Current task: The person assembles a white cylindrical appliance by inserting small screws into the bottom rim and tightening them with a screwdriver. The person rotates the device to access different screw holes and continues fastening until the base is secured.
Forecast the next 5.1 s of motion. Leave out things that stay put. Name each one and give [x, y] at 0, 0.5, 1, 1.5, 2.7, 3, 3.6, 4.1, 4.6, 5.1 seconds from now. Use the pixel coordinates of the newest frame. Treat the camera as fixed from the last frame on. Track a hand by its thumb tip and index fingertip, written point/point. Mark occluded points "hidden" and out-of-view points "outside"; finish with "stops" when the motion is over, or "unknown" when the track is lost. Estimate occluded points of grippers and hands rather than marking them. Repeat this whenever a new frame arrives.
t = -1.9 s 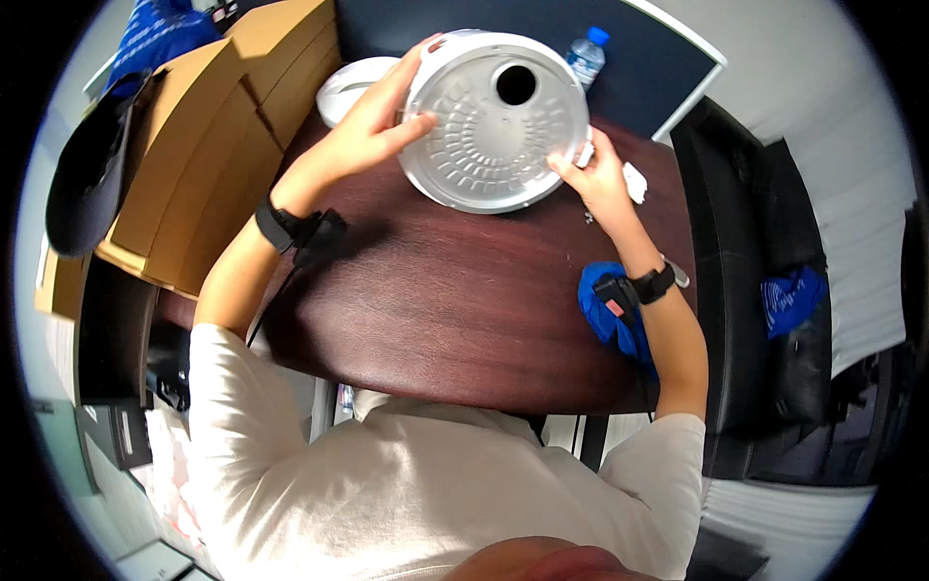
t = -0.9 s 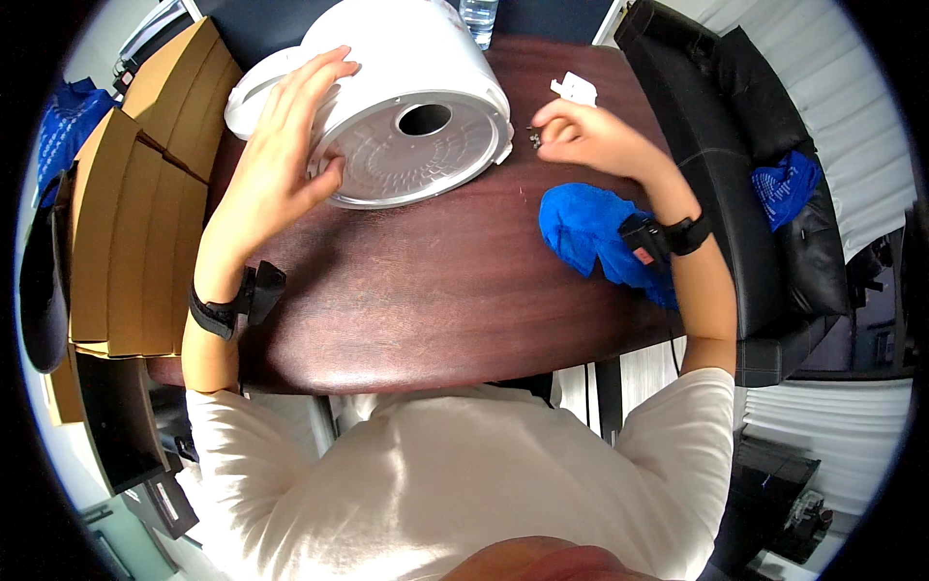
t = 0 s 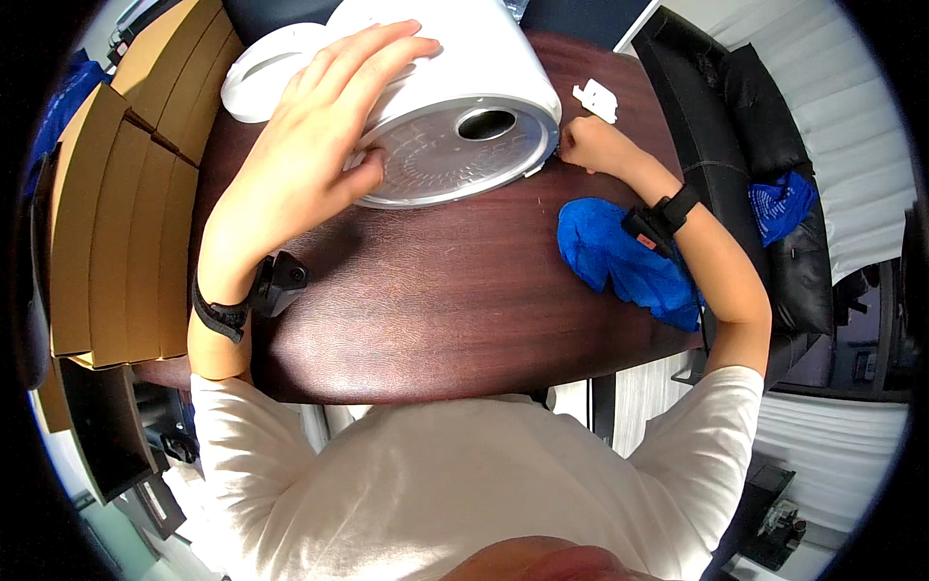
white cylindrical appliance with metal plate: [447, 94] [448, 95] [451, 96] [440, 95] [433, 85] [421, 89] [386, 84] stops
small silver screw: hidden hidden hidden hidden hidden hidden hidden [496, 40] [499, 41] [394, 124]
left hand: [357, 143]/[430, 47] [354, 144]/[426, 44] [355, 144]/[426, 47] [356, 146]/[424, 47] [390, 146]/[439, 46] [387, 156]/[437, 48] [352, 133]/[393, 34] [373, 127]/[421, 32] [387, 123]/[426, 33] [405, 137]/[436, 32]
right hand: [562, 149]/[577, 158] [563, 145]/[569, 154] [565, 151]/[572, 154] [589, 115]/[594, 119] [600, 50]/[599, 41] [584, 45]/[579, 41] [534, 35]/[533, 32] [493, 55]/[502, 45] [499, 49]/[507, 42] [404, 136]/[410, 122]

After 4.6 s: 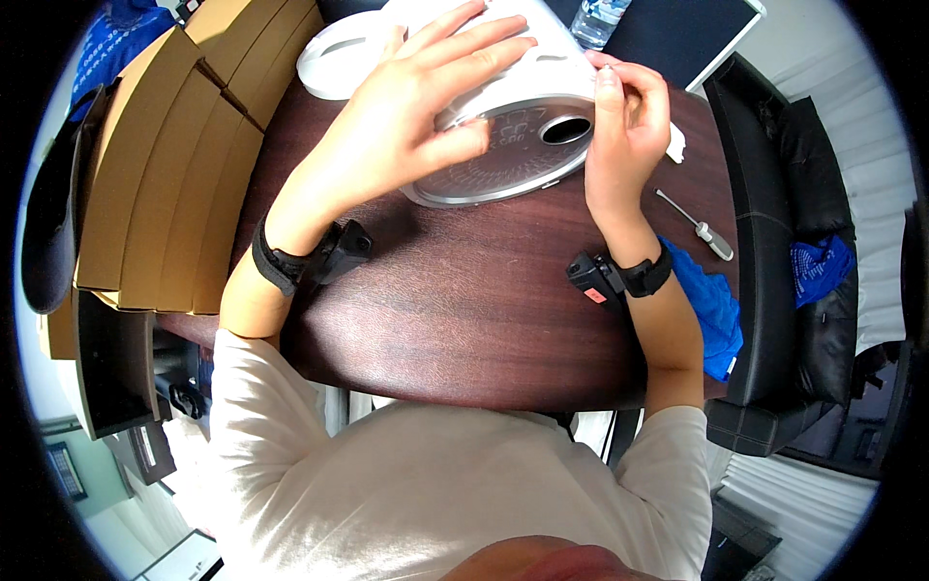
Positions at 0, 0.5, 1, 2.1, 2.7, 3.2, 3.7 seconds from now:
small silver screw: [597, 67] [492, 129] [495, 127] [508, 130] [514, 131] stops
left hand: [485, 127]/[535, 46] [501, 144]/[545, 48] [493, 135]/[547, 46] unknown
right hand: [596, 75]/[603, 69] [499, 142]/[509, 130] [502, 141]/[519, 131] [505, 143]/[524, 142] [508, 139]/[534, 157] [505, 139]/[532, 152] [513, 138]/[534, 156]

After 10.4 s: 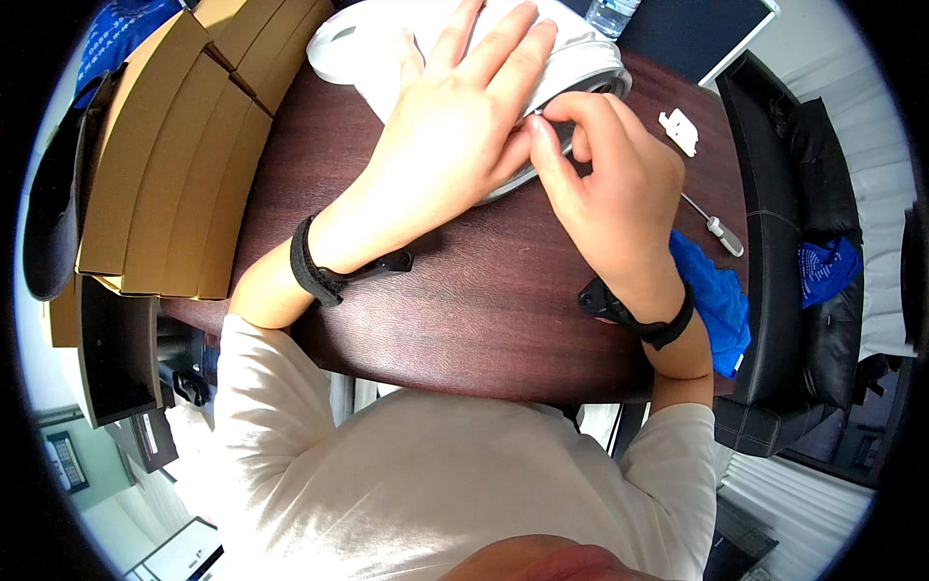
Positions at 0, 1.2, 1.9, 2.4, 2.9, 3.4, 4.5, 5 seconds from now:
white cylindrical appliance with metal plate: [492, 83] [494, 78] [495, 80] [494, 81] [499, 76] [508, 84] [512, 87] [518, 96]
small silver screw: [537, 112] hidden hidden [487, 109] stops
left hand: [522, 114]/[565, 28] [518, 113]/[561, 23] [513, 113]/[562, 24] [520, 117]/[564, 25] [504, 116]/[541, 26] [481, 106]/[519, 23] [495, 100]/[555, 29] [504, 101]/[569, 33]
right hand: [532, 128]/[559, 126] [524, 119]/[546, 125] [525, 113]/[541, 131] [612, 73]/[635, 60] [602, 84]/[612, 62] [585, 92]/[590, 57] [585, 96]/[591, 63] [635, 144]/[647, 154]

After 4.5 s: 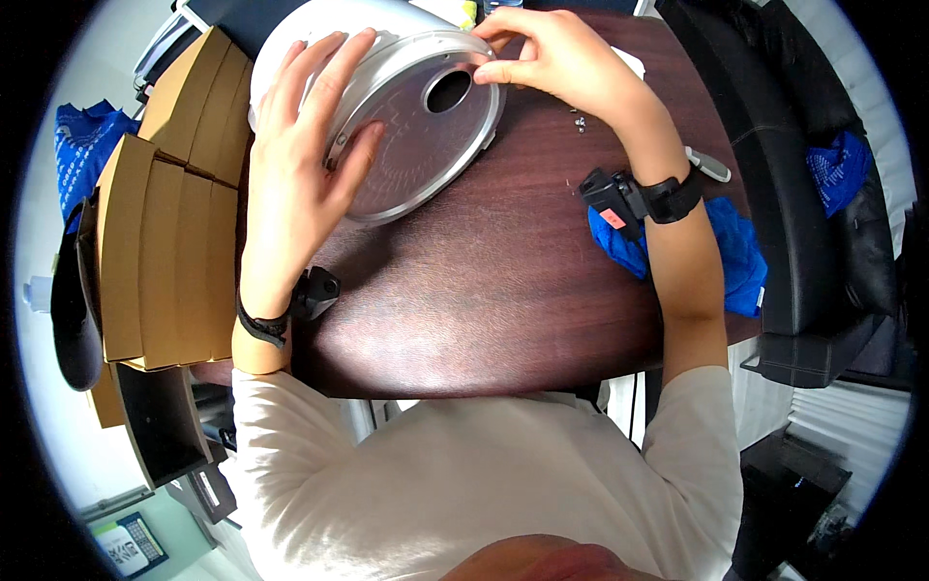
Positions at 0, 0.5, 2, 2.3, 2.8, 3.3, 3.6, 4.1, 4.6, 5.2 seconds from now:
white cylindrical appliance with metal plate: [385, 102] [374, 113] [366, 106] [364, 108] [364, 107] [364, 110] [364, 111] [366, 108] [386, 91] [372, 94]
small silver screw: hidden [575, 110] [476, 49] [482, 47] [480, 35] [459, 55] [463, 52] [490, 46] outside outside
right hand: [471, 75]/[469, 39] [579, 98]/[596, 103] [477, 57]/[478, 53] [484, 46]/[486, 38] [485, 47]/[474, 35] [470, 60]/[455, 54] [474, 59]/[463, 57] [492, 56]/[480, 38] outside outside

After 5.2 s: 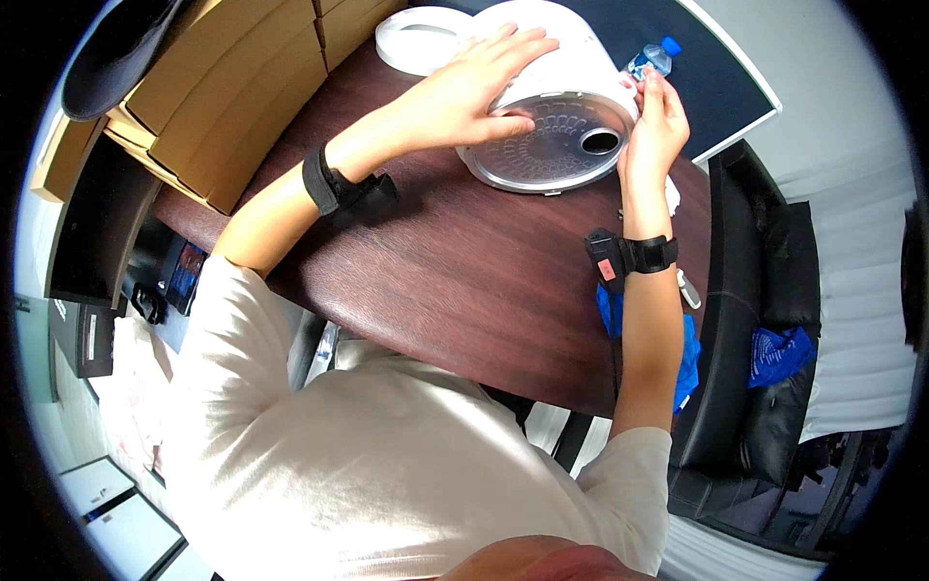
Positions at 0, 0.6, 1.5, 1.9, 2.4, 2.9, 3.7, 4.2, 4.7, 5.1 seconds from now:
small silver screw: [646, 71] [645, 70] hidden hidden hidden [552, 120] [548, 125] [565, 133] hidden hidden
left hand: [527, 119]/[557, 43] [533, 118]/[567, 48] [567, 108]/[619, 44] [536, 121]/[591, 44] [555, 127]/[594, 39] [551, 124]/[588, 37] [555, 123]/[585, 35] [570, 130]/[586, 37] [585, 132]/[598, 43] [592, 126]/[608, 45]
right hand: [653, 74]/[643, 66] [653, 73]/[642, 66] [661, 73]/[652, 67] [666, 77]/[658, 69] [588, 115]/[592, 105] [544, 124]/[554, 122] [548, 125]/[564, 128] [562, 136]/[577, 145] [584, 139]/[593, 141] [601, 135]/[604, 141]

